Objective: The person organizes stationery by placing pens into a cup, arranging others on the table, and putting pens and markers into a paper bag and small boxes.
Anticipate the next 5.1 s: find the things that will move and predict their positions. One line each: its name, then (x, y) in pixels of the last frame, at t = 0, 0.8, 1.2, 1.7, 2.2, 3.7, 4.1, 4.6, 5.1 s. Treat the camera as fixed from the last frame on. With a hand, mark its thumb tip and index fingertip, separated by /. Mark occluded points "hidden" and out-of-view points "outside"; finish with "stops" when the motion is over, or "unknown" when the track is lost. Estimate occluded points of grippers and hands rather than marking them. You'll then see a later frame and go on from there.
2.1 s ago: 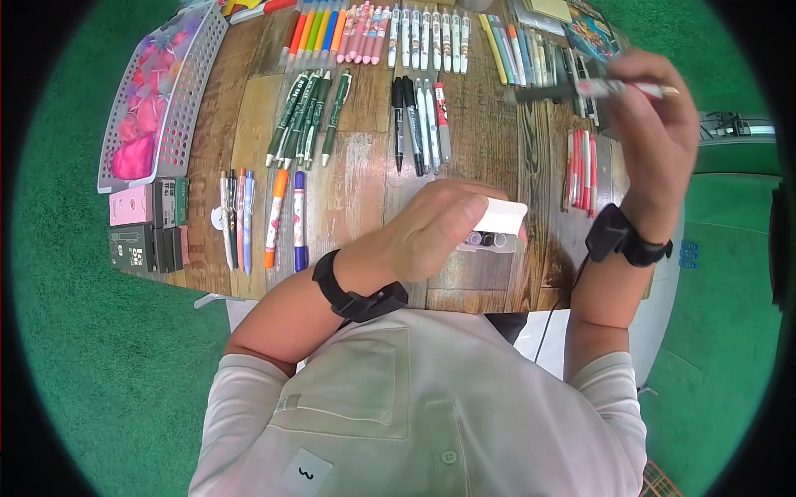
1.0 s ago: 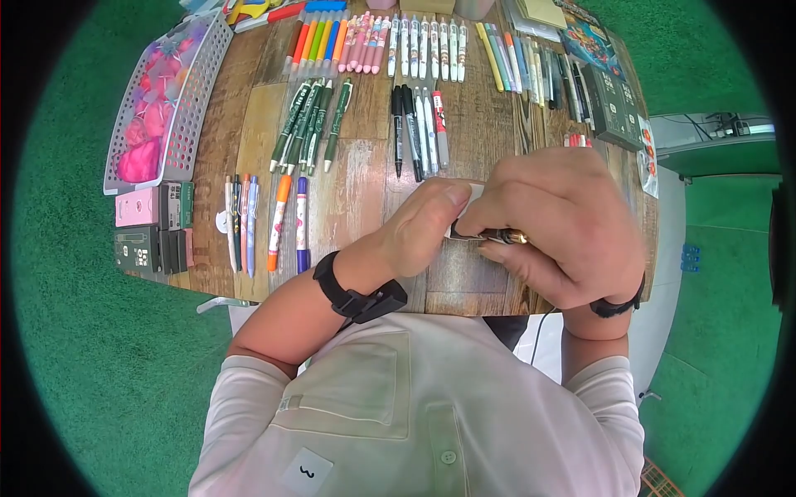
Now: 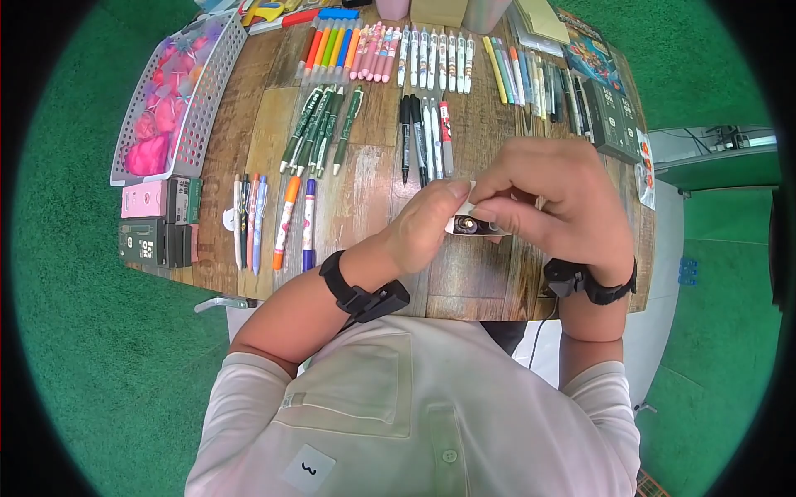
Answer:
patterned pen with black cap and gold tip: (466, 225) (454, 212) (465, 199) (479, 183) hidden hidden hidden hidden hidden
flat pink cartoon pen box: (475, 220) (476, 211) (478, 216) (492, 198) (497, 220) (484, 245) (511, 223) (494, 221) (485, 228)
left hand: (458, 180)/(499, 212) (447, 149)/(504, 183) (440, 151)/(492, 183) (454, 162)/(505, 165) (486, 195)/(514, 159) (476, 193)/(510, 162) (510, 231)/(529, 167) (495, 183)/(521, 177) (491, 192)/(514, 182)
right hand: (485, 223)/(485, 199) (502, 183)/(513, 156) (505, 220)/(503, 183) (516, 180)/(518, 181) (526, 217)/(513, 198) (494, 224)/(496, 196) (518, 230)/(522, 206) (509, 221)/(512, 206) (495, 234)/(502, 219)

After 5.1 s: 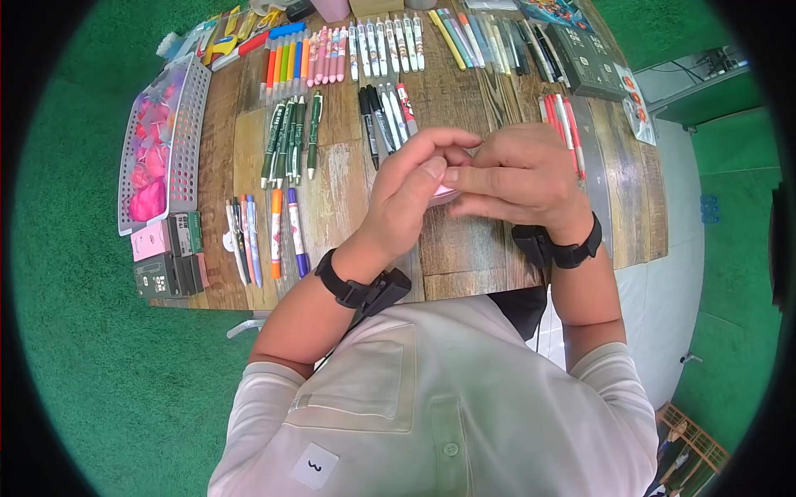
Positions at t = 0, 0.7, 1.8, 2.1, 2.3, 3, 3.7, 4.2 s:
flat pink cartoon pen box: (443, 194) (427, 191) (440, 125) (444, 116) (473, 95) (596, 72) (628, 125) (622, 126)
left hand: (436, 155)/(469, 141) (391, 166)/(418, 143) (404, 126)/(392, 85) (425, 132)/(404, 89) (439, 145)/(421, 99) (445, 162)/(448, 131) unknown
right hand: (457, 198)/(456, 180) (446, 215)/(445, 171) (453, 170)/(477, 130) (455, 162)/(482, 129) (478, 142)/(509, 112) (588, 103)/(612, 96) (623, 146)/(639, 146) (618, 147)/(634, 147)

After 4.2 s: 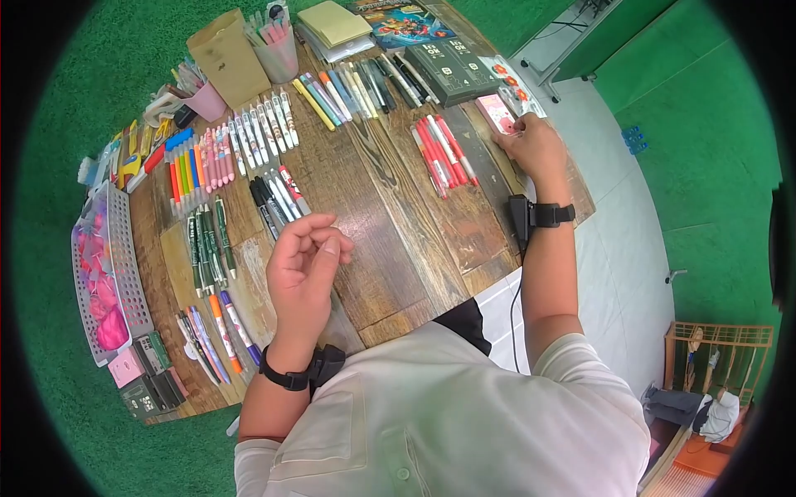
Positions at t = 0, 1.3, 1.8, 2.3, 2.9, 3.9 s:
pink pen box with round logo: (126, 367) (126, 367) (126, 367) (124, 368) (109, 363) (345, 216)
left hand: (334, 241)/(331, 218) (183, 302)/(180, 282) (87, 388)/(89, 380) (110, 374)/(112, 376) (98, 377)/(95, 367) (367, 237)/(358, 203)
right hand: (501, 139)/(519, 131) (274, 260)/(281, 248) (174, 354)/(170, 337) (142, 379)/(129, 353) (128, 371)/(112, 342) (337, 196)/(333, 194)

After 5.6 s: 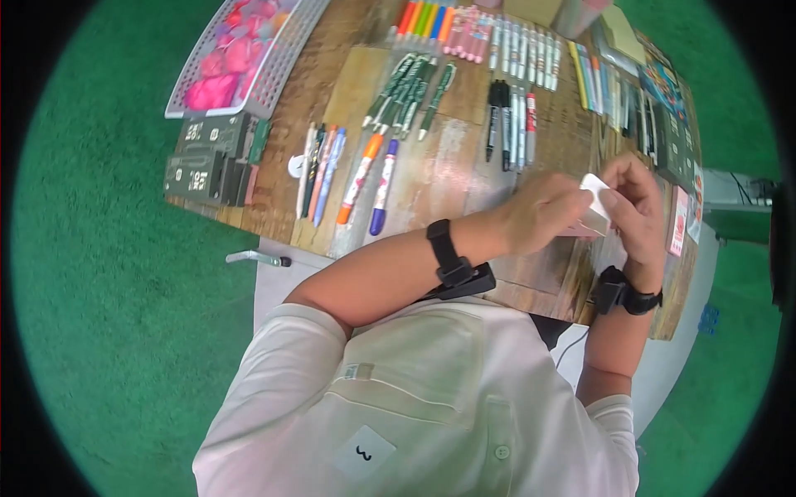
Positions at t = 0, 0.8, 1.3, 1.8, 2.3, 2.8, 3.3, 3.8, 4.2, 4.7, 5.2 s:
pink pen box with round logo: (590, 211) (600, 250) (600, 248) (596, 240) (588, 190) (619, 212) (617, 205) (613, 204) (596, 229) (602, 223) (607, 220)
white marker with blue cap: (384, 186) (384, 186) (371, 210) (577, 120) (586, 132) (586, 132) (586, 132) (586, 132) (586, 132) (587, 142) (582, 135)
white marker with orange cap: (359, 179) (359, 179) (364, 204) (573, 117) (581, 161) stops
left hand: (584, 194)/(593, 222) (595, 243)/(577, 262) (596, 249)/(577, 257) (599, 231)/(597, 254) (596, 161)/(614, 186) (628, 212)/(634, 197) (611, 194)/(624, 171) (586, 161)/(593, 119) (576, 183)/(583, 175) (581, 114)/(590, 119) (577, 108)/(582, 111)
right hand: (601, 193)/(605, 178) (428, 152)/(414, 142) (384, 165)/(378, 160) (577, 142)/(584, 134) (583, 235)/(587, 180) (633, 213)/(607, 194) (635, 189)/(633, 171) (617, 212)/(638, 180) (604, 253)/(618, 223) (612, 243)/(620, 216) (614, 245)/(624, 213)

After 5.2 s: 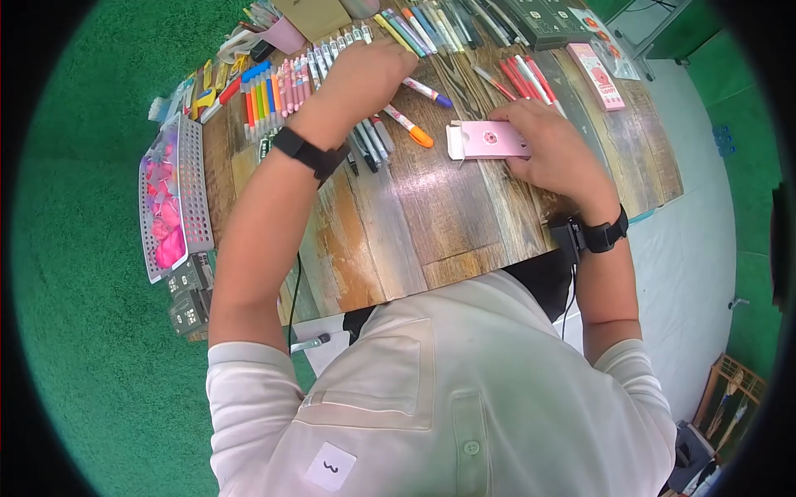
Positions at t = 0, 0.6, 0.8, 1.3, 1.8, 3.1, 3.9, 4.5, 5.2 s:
pink pen box with round logo: (489, 139) (461, 124) (463, 125) (474, 158) (461, 177) (460, 177) (462, 175) (464, 164) (464, 164)
white marker with blue cap: (418, 87) (383, 133) (400, 138) (427, 189) (421, 189) (423, 198) (434, 190) (441, 185) (441, 185)
white marker with orange cap: (404, 122) (404, 122) (404, 122) (404, 122) (404, 122) (404, 122) (404, 122) (396, 122) (384, 148)
left hand: (394, 71)/(401, 69) (363, 144)/(359, 130) (383, 146)/(381, 133) (410, 199)/(410, 187) (385, 210)/(384, 192) (399, 215)/(405, 197) (430, 204)/(429, 191) (402, 141)/(416, 135) (349, 150)/(336, 132)
right hand: (518, 154)/(501, 120) (495, 125)/(467, 104) (499, 128)/(469, 105) (504, 157)/(476, 134) (502, 180)/(474, 149) (500, 179)/(472, 150) (500, 181)/(471, 150) (504, 173)/(478, 138) (502, 174)/(479, 138)

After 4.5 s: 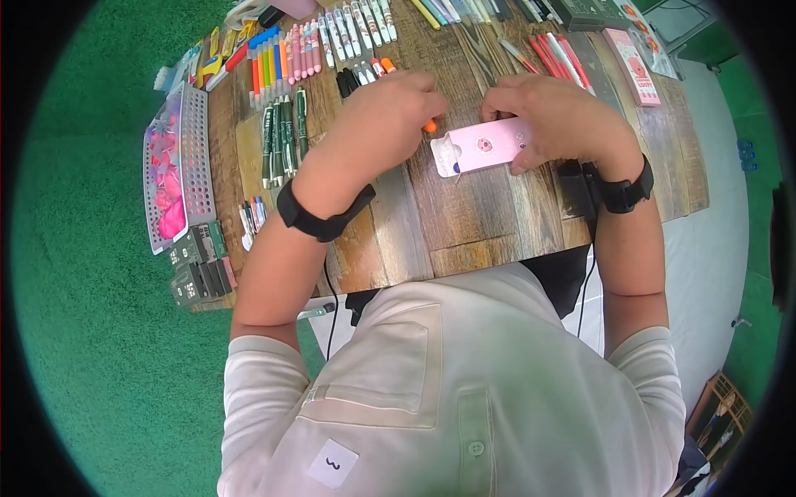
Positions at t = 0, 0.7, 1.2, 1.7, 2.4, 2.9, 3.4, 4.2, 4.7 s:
white marker with orange cap: (409, 94) (391, 123) (428, 155) (440, 152) (442, 156) (446, 157) (452, 153) stops
red and white pen with frosted cap: (378, 68) (378, 68) (378, 68) (378, 68) (378, 68) (378, 68) (378, 68) (378, 68) (414, 74)
left hand: (416, 115)/(432, 110) (353, 124)/(339, 103) (396, 163)/(393, 158) (413, 165)/(417, 150) (422, 171)/(438, 145) (432, 168)/(445, 149) (439, 156)/(446, 141) (370, 72)/(368, 58) (419, 85)/(410, 60)

